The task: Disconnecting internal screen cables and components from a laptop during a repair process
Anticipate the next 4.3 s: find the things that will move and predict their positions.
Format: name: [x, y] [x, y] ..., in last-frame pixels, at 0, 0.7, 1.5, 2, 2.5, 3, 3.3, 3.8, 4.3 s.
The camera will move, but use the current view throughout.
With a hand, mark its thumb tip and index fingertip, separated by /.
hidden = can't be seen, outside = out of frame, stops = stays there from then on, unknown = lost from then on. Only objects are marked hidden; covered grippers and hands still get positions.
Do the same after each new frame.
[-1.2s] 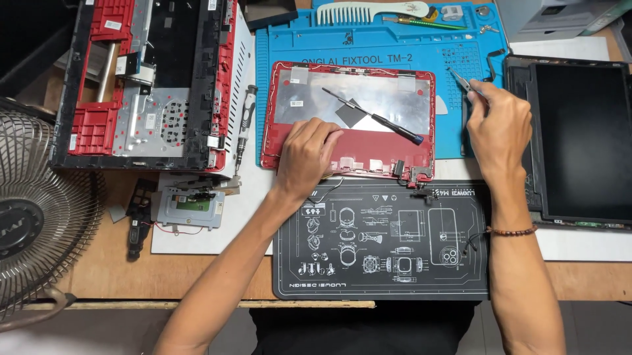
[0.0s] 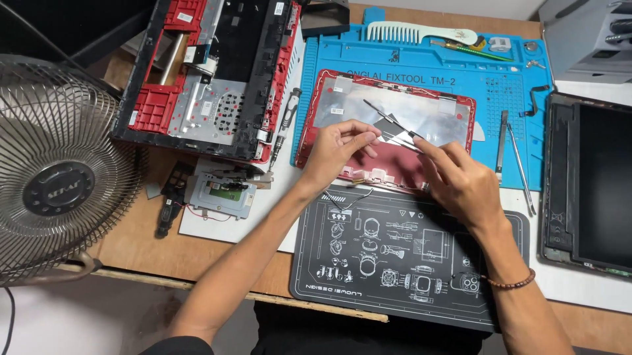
metal tweezers: [404, 143] [402, 148] [402, 149] [401, 147] [421, 138] [496, 109] [510, 109] [525, 114] [509, 120]
left hand: [375, 133]/[379, 131] [374, 135]/[380, 131] [375, 138]/[382, 136] [371, 132]/[377, 130] [369, 127]/[370, 131] [368, 127]/[367, 136] stops
right hand: [427, 159]/[419, 146] [423, 160]/[412, 149] [422, 160]/[410, 152] [423, 158]/[411, 152] [444, 148]/[436, 137] [504, 126]/[502, 110] [519, 126]/[518, 109] [533, 130]/[535, 115] [518, 130]/[519, 114]

